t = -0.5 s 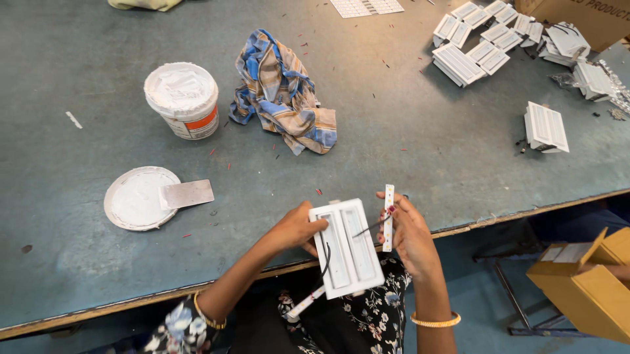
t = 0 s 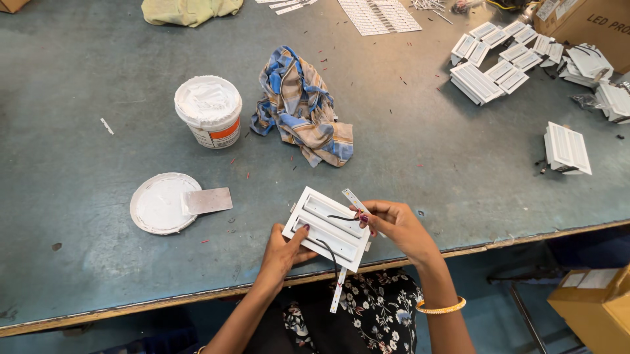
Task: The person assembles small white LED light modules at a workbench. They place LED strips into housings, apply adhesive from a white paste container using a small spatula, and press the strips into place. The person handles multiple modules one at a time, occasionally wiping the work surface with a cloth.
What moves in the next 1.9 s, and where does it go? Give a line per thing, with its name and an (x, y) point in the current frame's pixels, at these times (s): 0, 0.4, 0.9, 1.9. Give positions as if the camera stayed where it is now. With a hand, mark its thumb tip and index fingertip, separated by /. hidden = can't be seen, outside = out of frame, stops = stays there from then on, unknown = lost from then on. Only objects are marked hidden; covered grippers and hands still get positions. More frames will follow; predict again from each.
white wired LED strip: (359, 207) (352, 198) (354, 199) (336, 184)
left hand: (305, 225)/(297, 231) (304, 208)/(291, 197) (349, 207)/(347, 200) (330, 187)/(329, 186)
right hand: (363, 217)/(352, 210) (358, 205)/(351, 195) (359, 201)/(352, 198) (341, 218)/(343, 207)

